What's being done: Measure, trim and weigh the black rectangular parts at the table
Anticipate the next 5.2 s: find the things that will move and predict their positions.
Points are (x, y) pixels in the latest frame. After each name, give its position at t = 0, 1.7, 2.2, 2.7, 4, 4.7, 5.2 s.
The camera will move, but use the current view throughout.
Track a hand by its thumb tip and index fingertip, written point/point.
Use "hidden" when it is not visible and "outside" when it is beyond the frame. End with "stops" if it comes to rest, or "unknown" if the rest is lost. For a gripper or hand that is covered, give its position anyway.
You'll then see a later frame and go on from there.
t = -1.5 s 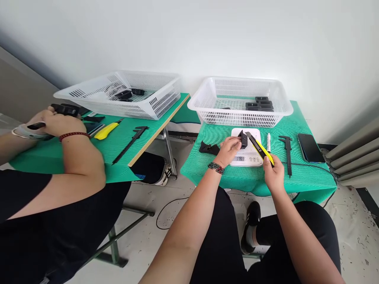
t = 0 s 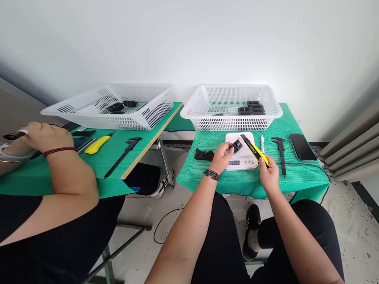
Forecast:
yellow and black utility knife: (256, 150) (257, 147) (259, 149) (257, 151) (269, 153) stops
right hand: (260, 159)/(258, 158) (264, 156)/(261, 156) (264, 157)/(260, 155) (261, 158)/(259, 156) (271, 158)/(271, 162) (270, 154)/(267, 161) (269, 154)/(268, 162)

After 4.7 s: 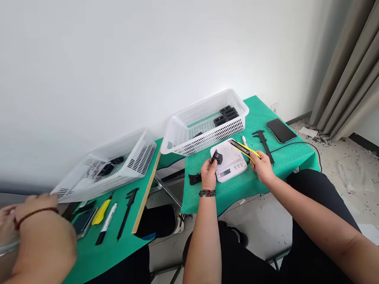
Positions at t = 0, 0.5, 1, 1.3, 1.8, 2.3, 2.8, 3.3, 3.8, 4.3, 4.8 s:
black rectangular plastic part: (217, 157) (217, 158) (217, 157) (218, 157) (221, 157) (220, 157) (211, 160) (210, 162) (208, 163) (220, 163) (211, 162)
yellow and black utility knife: (245, 150) (246, 151) (248, 137) (248, 140) (248, 142) (248, 144) (248, 140) (248, 137) (249, 138) (247, 145) (247, 145)
left hand: (216, 160)/(217, 163) (216, 160)/(217, 164) (217, 159)/(218, 163) (219, 159)/(220, 162) (222, 161)/(222, 161) (220, 160)/(222, 163) (202, 157)/(209, 168) (201, 158)/(208, 168) (198, 157)/(207, 163) (209, 157)/(218, 163) (201, 156)/(206, 160)
right hand: (249, 152)/(253, 158) (249, 152)/(253, 158) (251, 137)/(254, 145) (251, 144)/(253, 142) (242, 162)/(242, 162) (249, 154)/(251, 148) (242, 148)/(239, 143) (243, 149)/(242, 141) (243, 148)/(242, 142) (229, 157)/(227, 154) (261, 141)/(264, 136)

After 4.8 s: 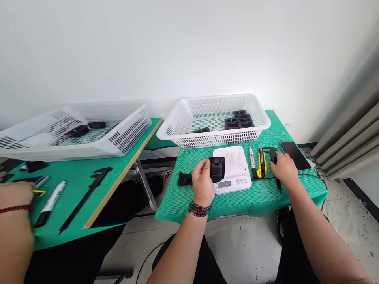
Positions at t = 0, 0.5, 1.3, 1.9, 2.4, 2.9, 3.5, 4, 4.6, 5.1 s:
black rectangular plastic part: (217, 169) (203, 162) (223, 169) (232, 170) (232, 171) (233, 171) (232, 172) (232, 172) (227, 179) (229, 169)
black caliper: (275, 165) (278, 159) (235, 190) (235, 196) (235, 197) (237, 198) (238, 197) (237, 198) (236, 202) (234, 201)
left hand: (209, 159)/(211, 164) (195, 156)/(201, 155) (227, 165)/(219, 163) (231, 169)/(230, 164) (230, 172)/(232, 167) (232, 173)/(233, 167) (224, 168)/(232, 164) (221, 164)/(231, 162) (221, 164)/(233, 161) (220, 161)/(227, 150)
right hand: (272, 161)/(275, 157) (271, 153)/(271, 155) (234, 188)/(230, 196) (232, 187)/(232, 203) (232, 191)/(232, 202) (233, 192)/(230, 200) (233, 189)/(235, 205) (234, 188)/(236, 205) (232, 196)/(232, 210) (231, 197)/(227, 197)

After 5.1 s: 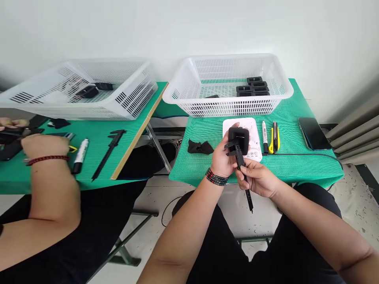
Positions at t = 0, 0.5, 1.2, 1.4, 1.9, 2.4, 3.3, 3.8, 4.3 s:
black rectangular plastic part: (239, 140) (241, 144) (242, 145) (244, 146) (238, 143) (238, 144) (237, 145) (238, 146) (228, 141)
black caliper: (243, 171) (246, 168) (243, 169) (245, 168) (241, 173) (241, 173) (239, 172) (239, 173) (237, 179)
left hand: (230, 130)/(238, 120) (234, 133)/(247, 126) (233, 131)/(252, 134) (237, 132)/(255, 138) (226, 129)/(244, 131) unknown
right hand: (240, 167)/(235, 167) (246, 157)/(244, 175) (242, 163)/(238, 175) (245, 158)/(241, 177) (240, 167)/(236, 175) (242, 163)/(239, 182) (240, 165)/(238, 181) (240, 163)/(239, 182) (237, 177)/(236, 188)

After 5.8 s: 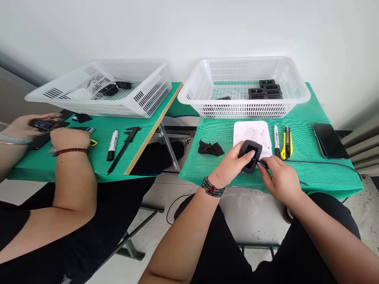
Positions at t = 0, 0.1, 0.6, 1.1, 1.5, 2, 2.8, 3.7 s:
black rectangular plastic part: (250, 155) (252, 155) (256, 155) (264, 162) (265, 163) (256, 155) (252, 152) hidden
black caliper: (269, 168) (270, 167) (275, 171) (288, 174) (289, 178) (286, 171) (283, 168) (274, 166)
left hand: (256, 150)/(257, 146) (258, 150)/(258, 146) (265, 158)/(262, 144) (273, 169)/(270, 151) (273, 174)/(270, 153) (260, 151)/(260, 143) (251, 142)/(256, 141) unknown
right hand: (260, 164)/(261, 166) (261, 164)/(261, 164) (269, 168)/(262, 165) (275, 172)/(274, 160) (275, 174)/(279, 154) (273, 168)/(271, 152) (271, 163)/(270, 166) (266, 166)/(266, 169)

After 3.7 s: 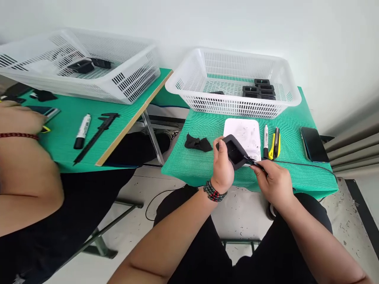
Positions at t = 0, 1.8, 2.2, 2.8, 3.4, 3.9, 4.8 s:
black rectangular plastic part: hidden (186, 212) (186, 199) (181, 224) (201, 224) (221, 231) (214, 231)
black caliper: (261, 167) (265, 201) (336, 221) (351, 221) (308, 170) (282, 146) (282, 148)
right hand: (253, 166)/(253, 169) (264, 204)/(261, 210) (349, 230)/(340, 217) outside/(376, 237) (317, 149)/(315, 152) (290, 126)/(287, 123) (278, 136)/(272, 128)

